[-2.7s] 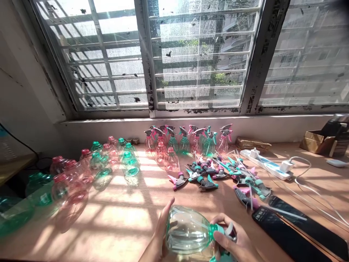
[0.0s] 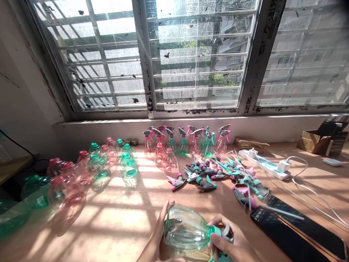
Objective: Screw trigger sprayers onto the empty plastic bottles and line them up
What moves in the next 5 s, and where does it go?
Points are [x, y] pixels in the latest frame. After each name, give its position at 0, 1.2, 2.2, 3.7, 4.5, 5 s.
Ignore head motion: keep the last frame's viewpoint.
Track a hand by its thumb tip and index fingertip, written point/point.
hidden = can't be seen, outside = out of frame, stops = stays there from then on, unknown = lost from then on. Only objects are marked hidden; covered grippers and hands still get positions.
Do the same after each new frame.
green plastic bottle with teal trigger sprayer: [190, 229] [190, 230] [190, 232] [191, 227] [191, 226] [192, 220]
left hand: [176, 255]/[167, 203] [176, 255]/[167, 204] [180, 258]/[170, 203] [179, 245]/[169, 203] [178, 243]/[171, 207] [174, 234]/[172, 208]

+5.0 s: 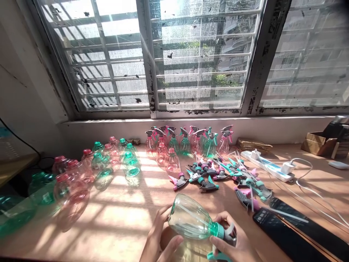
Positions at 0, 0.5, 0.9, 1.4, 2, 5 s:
green plastic bottle with teal trigger sprayer: [194, 220] [193, 222] [196, 222] [195, 225] [192, 225] [183, 152]
left hand: [176, 233]/[174, 208] [177, 241]/[174, 210] [173, 243]/[174, 214] [173, 239]/[175, 215] [171, 242]/[170, 212] [164, 187]/[159, 174]
right hand: [212, 236]/[214, 227] [215, 225]/[212, 244] [217, 222]/[214, 233] [219, 222]/[216, 240] [214, 242]/[212, 242] [180, 137]/[181, 131]

